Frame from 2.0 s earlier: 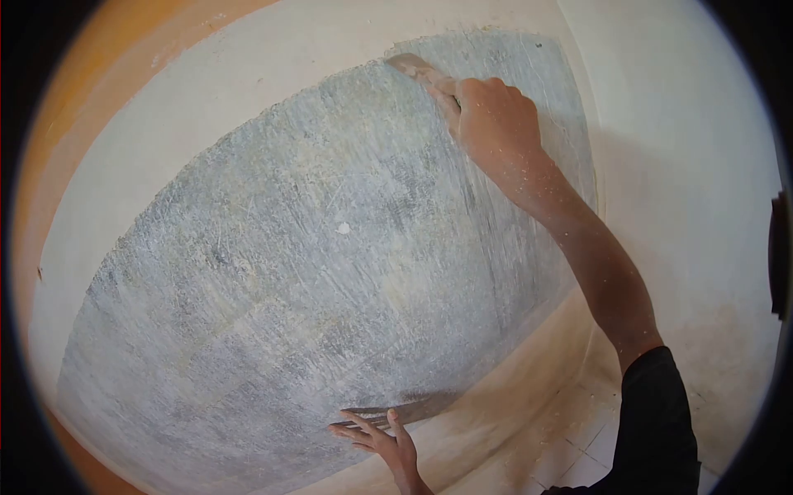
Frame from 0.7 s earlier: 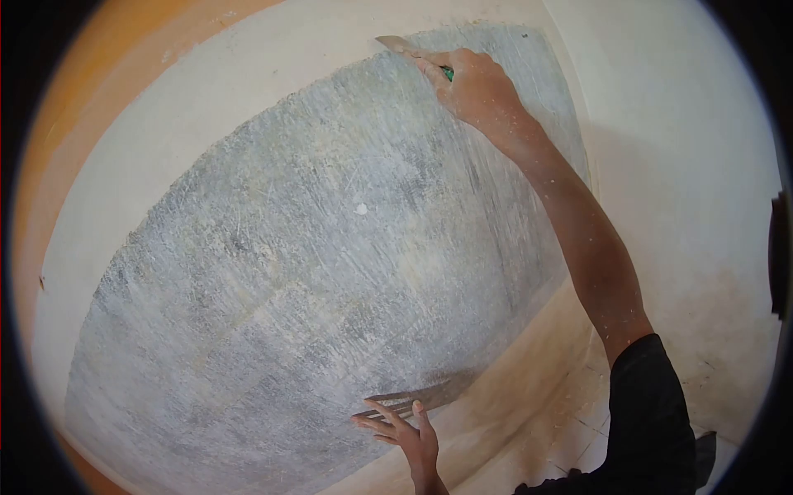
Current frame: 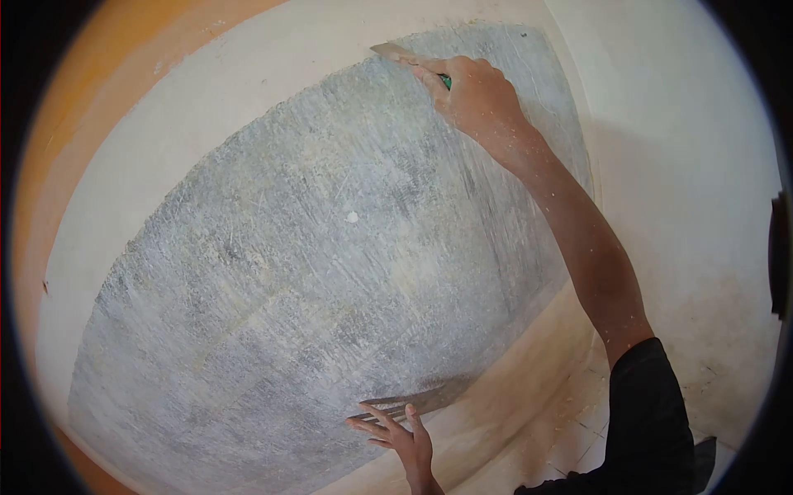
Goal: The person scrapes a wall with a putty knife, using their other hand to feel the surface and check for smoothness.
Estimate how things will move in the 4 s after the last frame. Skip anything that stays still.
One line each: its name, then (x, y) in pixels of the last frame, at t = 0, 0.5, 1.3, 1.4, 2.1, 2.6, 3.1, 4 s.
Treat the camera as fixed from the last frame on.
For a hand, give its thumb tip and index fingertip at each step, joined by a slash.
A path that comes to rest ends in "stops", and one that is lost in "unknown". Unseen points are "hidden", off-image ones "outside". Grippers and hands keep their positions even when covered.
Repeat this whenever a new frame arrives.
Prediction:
putty knife with green handle: (415, 63) (421, 58) (434, 95) (420, 70) (416, 73) (406, 82) (408, 83) (400, 61)
right hand: (423, 80)/(430, 73) (429, 75)/(433, 73) (451, 123)/(446, 106) (438, 95)/(432, 81) (423, 83)/(426, 82) (406, 93)/(415, 84) (410, 92)/(422, 91) (402, 76)/(410, 69)

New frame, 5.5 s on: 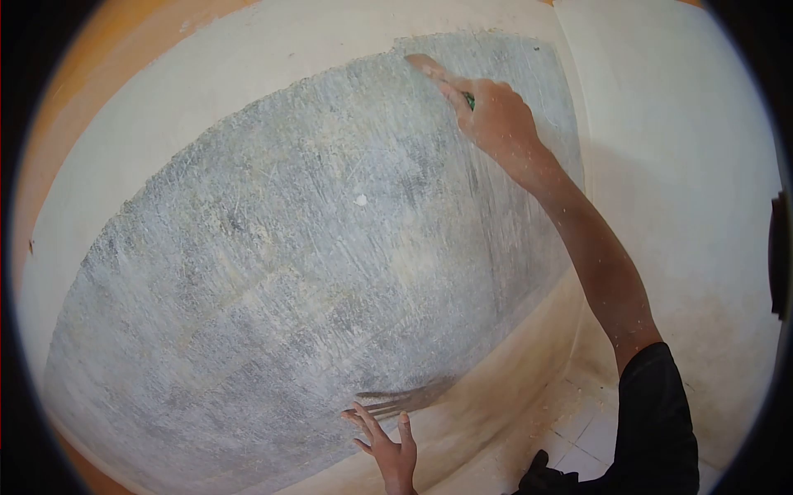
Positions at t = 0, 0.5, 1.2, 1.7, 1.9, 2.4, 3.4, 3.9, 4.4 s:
putty knife with green handle: (441, 75) (426, 72) (431, 84) (410, 137) (400, 154) (417, 106) (440, 65) (439, 71) (449, 70)
right hand: (445, 94)/(446, 89) (426, 81)/(424, 74) (434, 87)/(439, 87) (418, 166)/(414, 133) (402, 188)/(393, 152) (496, 246)/(510, 210) (505, 312)/(518, 269) (516, 308)/(523, 267) (520, 303)/(525, 266)

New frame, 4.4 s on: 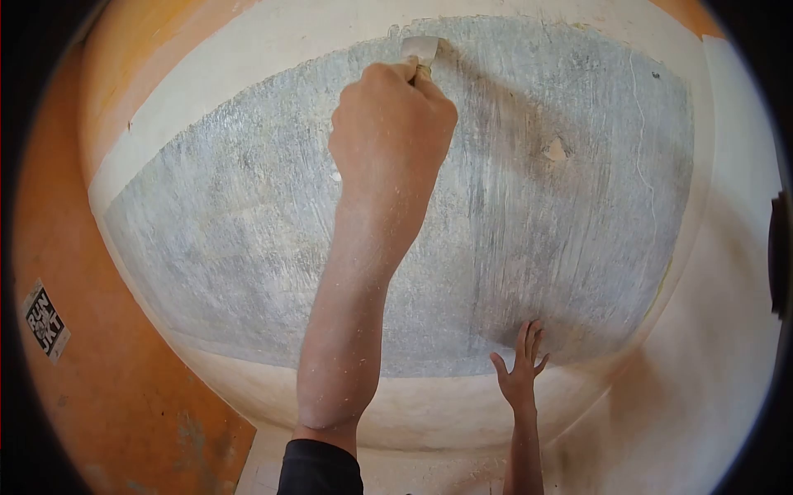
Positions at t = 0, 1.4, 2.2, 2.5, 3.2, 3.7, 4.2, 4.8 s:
putty knife with green handle: (415, 63) (405, 49) (422, 47) (401, 61) (392, 61) (394, 54) (383, 65) (370, 78)
left hand: (415, 73)/(406, 71) (409, 74)/(408, 80) (441, 80)/(436, 82) (412, 78)/(408, 74) (404, 78)/(397, 69) (399, 78)/(392, 68) (390, 90)/(383, 79) (376, 91)/(376, 89)
right hand: (491, 355)/(527, 324) (503, 360)/(530, 330) (498, 367)/(526, 336) (487, 375)/(521, 338) (495, 377)/(527, 341) (499, 378)/(529, 342) (498, 318)/(522, 288) (525, 266)/(533, 235)

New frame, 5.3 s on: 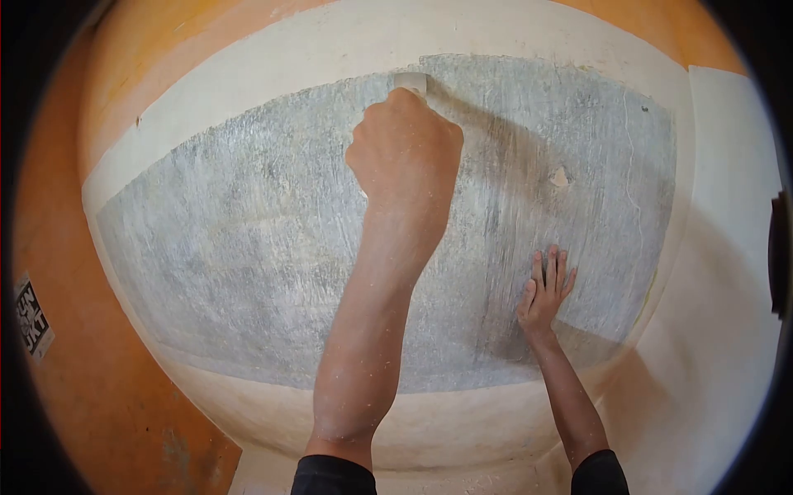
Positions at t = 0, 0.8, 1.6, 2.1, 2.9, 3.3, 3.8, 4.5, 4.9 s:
putty knife with green handle: (409, 89) (411, 94) (429, 81) (427, 88) (429, 83) (425, 92) (415, 71) (414, 94) (413, 95)
left hand: (415, 117)/(419, 129) (420, 119)/(413, 114) (443, 116)/(441, 127) (434, 120)/(430, 118) (439, 111)/(437, 121) (437, 112)/(427, 102) (429, 102)/(420, 94) (422, 116)/(412, 109) (420, 119)/(414, 112)

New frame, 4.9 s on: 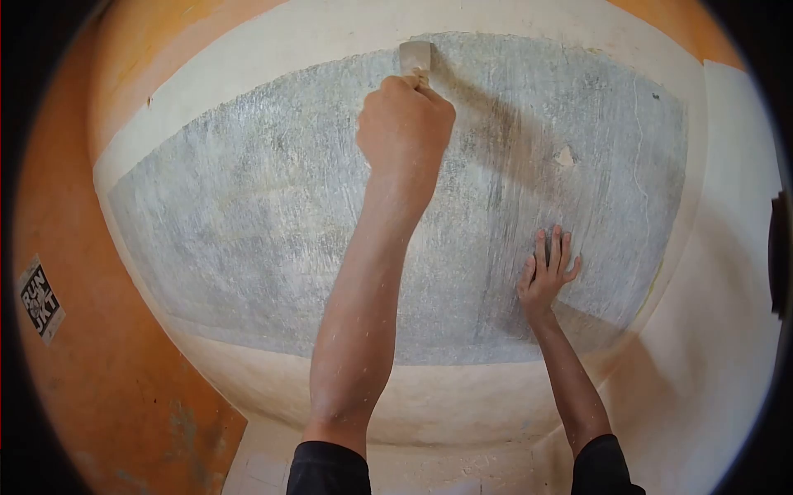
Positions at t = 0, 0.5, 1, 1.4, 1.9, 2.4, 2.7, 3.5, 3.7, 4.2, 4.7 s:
putty knife with green handle: (415, 71) (410, 65) (412, 72) (413, 63) (411, 65) (412, 65) (411, 75) (403, 75) (401, 74) (393, 55) (403, 67)
left hand: (421, 94)/(416, 87) (417, 83)/(412, 77) (416, 85)/(414, 81) (419, 85)/(414, 79) (415, 92)/(419, 96) (418, 87)/(417, 91) (410, 89)/(410, 85) (405, 96)/(401, 91) (402, 88)/(397, 83) (402, 76)/(397, 75) (406, 80)/(400, 79)

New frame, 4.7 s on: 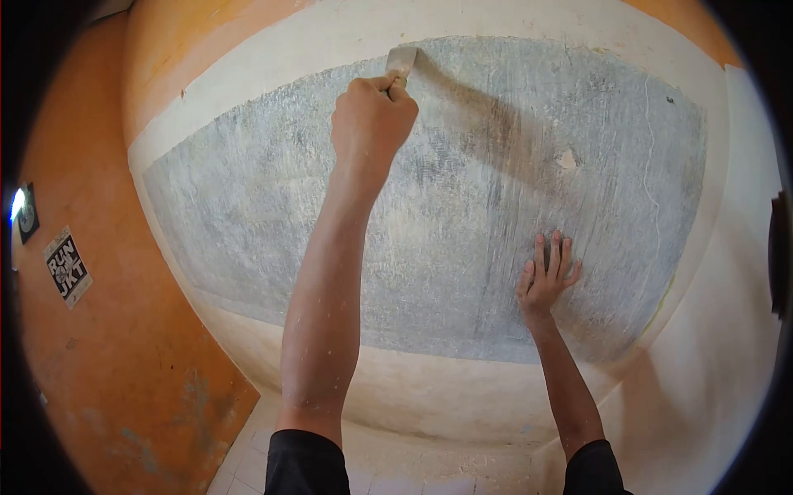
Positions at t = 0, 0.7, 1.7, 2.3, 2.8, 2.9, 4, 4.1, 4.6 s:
putty knife with green handle: (396, 74) (384, 91) (364, 92) (371, 77) (379, 82) (379, 78) (375, 85) (373, 74) (368, 73)
left hand: (397, 87)/(396, 85) (386, 95)/(380, 90) (366, 109)/(364, 101) (375, 94)/(373, 90) (381, 93)/(378, 88) (382, 92)/(380, 86) (378, 91)/(374, 85) (375, 89)/(371, 84) (364, 94)/(366, 92)

